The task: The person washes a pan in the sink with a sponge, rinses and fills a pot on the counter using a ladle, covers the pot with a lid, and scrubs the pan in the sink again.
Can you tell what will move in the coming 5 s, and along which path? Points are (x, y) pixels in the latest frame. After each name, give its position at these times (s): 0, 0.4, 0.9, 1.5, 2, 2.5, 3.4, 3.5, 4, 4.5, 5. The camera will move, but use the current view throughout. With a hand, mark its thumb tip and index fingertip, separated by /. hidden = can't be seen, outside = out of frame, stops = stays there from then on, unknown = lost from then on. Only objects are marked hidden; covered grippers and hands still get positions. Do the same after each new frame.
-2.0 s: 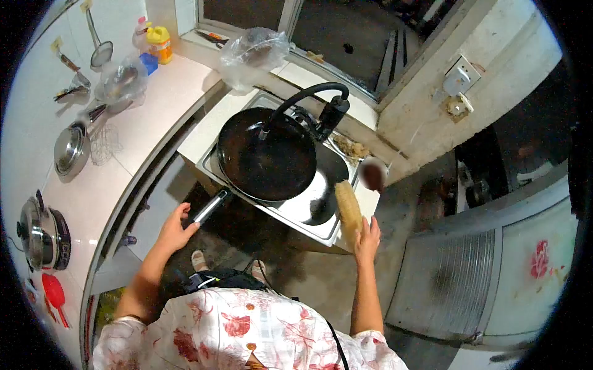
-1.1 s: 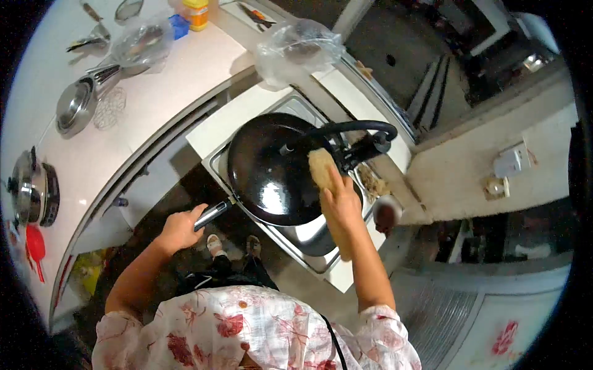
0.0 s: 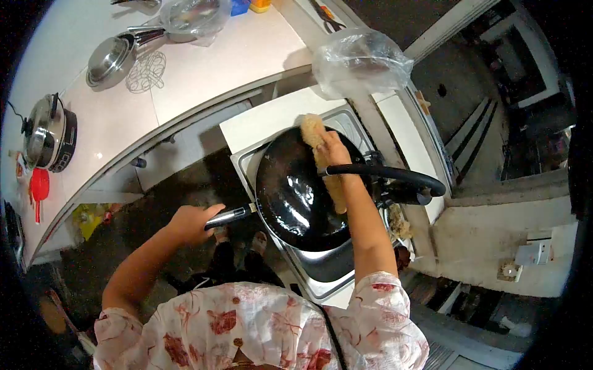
long tan loofah sponge: (322, 162) (335, 190) (292, 191) (289, 218) (278, 224) (332, 198) (339, 227) (320, 235) (325, 245) (335, 205) (338, 199)
right hand: (321, 148)/(317, 129) (328, 178)/(324, 164) (296, 171)/(303, 146) (296, 224)/(281, 209) (288, 231)/(271, 222) (342, 211)/(337, 195) (339, 243)/(341, 239) (319, 254)/(324, 255) (325, 231)/(328, 207) (338, 225)/(342, 212) (346, 170)/(350, 168)

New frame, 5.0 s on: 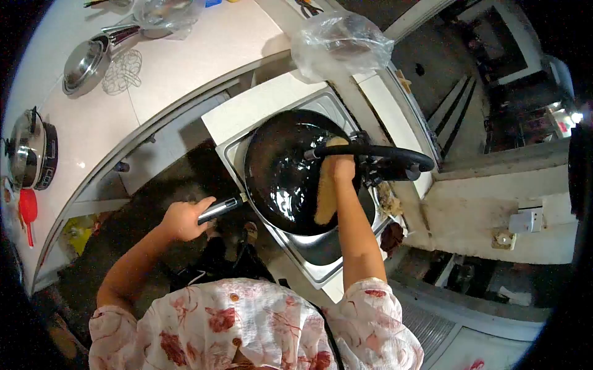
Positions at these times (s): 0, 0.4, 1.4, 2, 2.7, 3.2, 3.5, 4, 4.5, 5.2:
long tan loofah sponge: (327, 181) (305, 163) (267, 196) (269, 176) (329, 209) (330, 207) (288, 212) (284, 151) (327, 178) (307, 166)
right hand: (333, 152)/(337, 149) (293, 138)/(295, 123) (253, 162)/(250, 160) (257, 142)/(263, 137) (335, 219)/(332, 216) (340, 223)/(336, 219) (303, 226)/(290, 219) (289, 163)/(281, 153) (327, 192)/(327, 190) (306, 178)/(303, 173)

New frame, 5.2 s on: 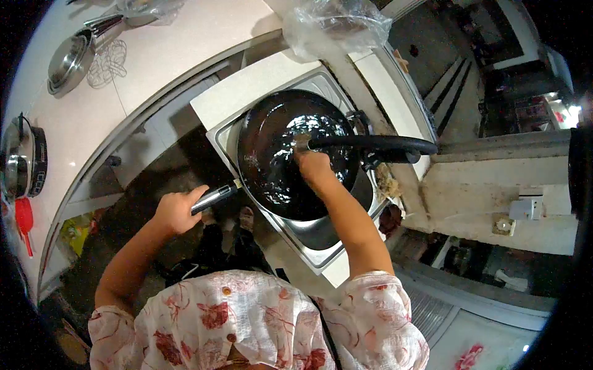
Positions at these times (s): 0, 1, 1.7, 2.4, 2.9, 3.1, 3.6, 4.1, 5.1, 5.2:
long tan loofah sponge: (302, 148) (321, 160) (297, 179) (327, 159) (364, 176) (323, 189) (269, 190) (274, 113) (328, 179) (335, 166)
right hand: (302, 161)/(298, 156) (318, 174)/(316, 170) (308, 199)/(303, 186) (337, 172)/(329, 156) (336, 161)/(337, 156) (327, 200)/(326, 194) (248, 170)/(252, 168) (291, 99)/(295, 104) (323, 184)/(318, 175) (338, 177)/(338, 171)

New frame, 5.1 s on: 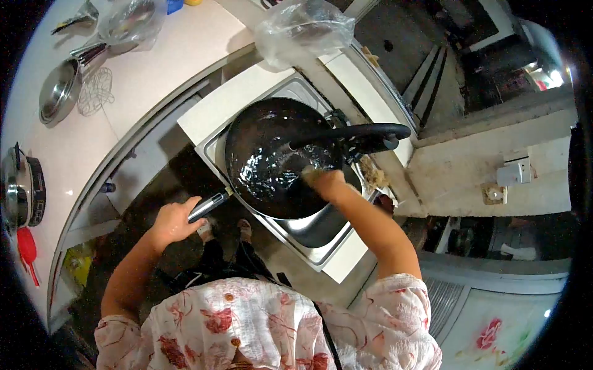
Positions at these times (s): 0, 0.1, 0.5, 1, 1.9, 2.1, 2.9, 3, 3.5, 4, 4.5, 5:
black wok with handle: (283, 158) (281, 157) (281, 157) (280, 155) (282, 157) (283, 157) (288, 159) (287, 158) (287, 147) (291, 130) (302, 124) (294, 130)
long tan loofah sponge: (314, 178) (319, 164) (317, 180) (250, 182) (302, 165) (288, 168) (335, 228) (339, 235) (334, 250) (328, 246) (326, 243) (333, 210)
left hand: (202, 223)/(200, 201) (202, 221)/(199, 201) (201, 221)/(199, 202) (201, 221)/(198, 200) (201, 222)/(199, 203) (202, 222)/(200, 202) (216, 220)/(222, 212) (217, 219)/(221, 211) (209, 208)/(211, 199) (202, 181)/(203, 166) (203, 168)/(207, 149) (202, 179)/(206, 159)
right hand: (310, 183)/(305, 174) (323, 174)/(323, 168) (323, 194)/(322, 191) (264, 197)/(254, 192) (300, 175)/(300, 170) (293, 189)/(293, 186) (336, 222)/(337, 202) (342, 230)/(344, 212) (337, 241)/(339, 226) (331, 238)/(333, 223) (327, 234)/(333, 216) (334, 202)/(356, 173)

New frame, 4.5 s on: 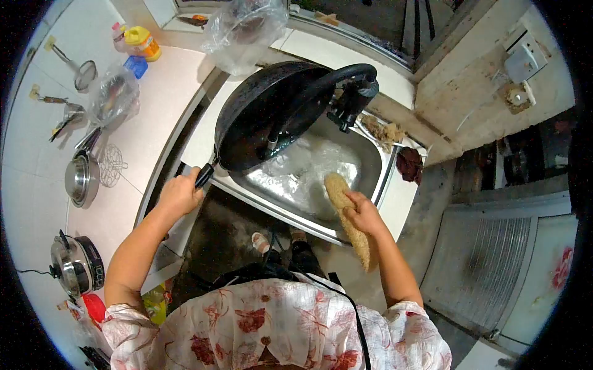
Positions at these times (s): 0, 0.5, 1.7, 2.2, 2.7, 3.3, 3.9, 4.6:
black wok with handle: (271, 115) (269, 123) (278, 152) (282, 155) (281, 154) stops
long tan loofah sponge: (349, 220) (336, 185) (261, 172) (260, 179) (255, 179) (294, 150) (248, 156) (308, 140)
left hand: (198, 191)/(195, 174) (204, 199)/(201, 181) (226, 248)/(222, 226) (230, 249)/(226, 231) (230, 251)/(227, 232) (228, 249)/(223, 232) (227, 249)/(223, 232) (221, 245)/(216, 227)
right hand: (347, 211)/(347, 190) (335, 176)/(345, 138) (275, 186)/(266, 175) (274, 189)/(267, 183) (266, 178)/(252, 170) (282, 133)/(284, 117) (241, 147)/(236, 136) (299, 126)/(300, 113)

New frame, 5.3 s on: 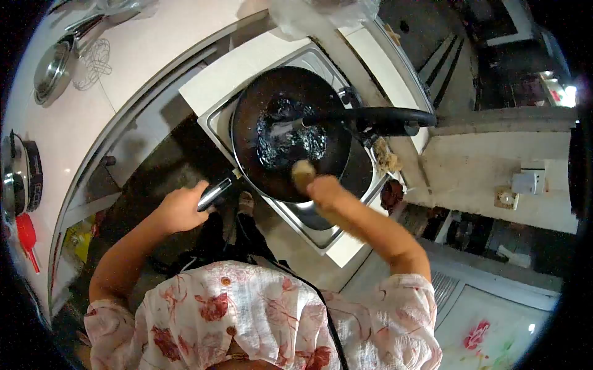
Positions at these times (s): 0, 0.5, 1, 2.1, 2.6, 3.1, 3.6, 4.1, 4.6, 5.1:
long tan loofah sponge: (306, 179) (315, 157) (321, 145) (339, 194) (346, 222) (365, 240) (369, 266) (369, 266) hidden hidden
left hand: (204, 215)/(205, 191) (203, 209)/(204, 189) (204, 213)/(205, 190) (206, 216)/(205, 186) (181, 202)/(179, 185) (159, 255)/(162, 256) (159, 286)/(159, 285) (162, 300)/(163, 299) (168, 307)/(168, 306) (163, 294)/(163, 294)
right hand: (314, 192)/(312, 190) (297, 165)/(292, 162) (312, 121)/(314, 112) (341, 153)/(341, 147) (349, 193)/(351, 183) (369, 235)/(380, 222) (332, 186)/(339, 171) (357, 124)/(353, 120) (367, 130)/(354, 125) (354, 127)/(347, 125)

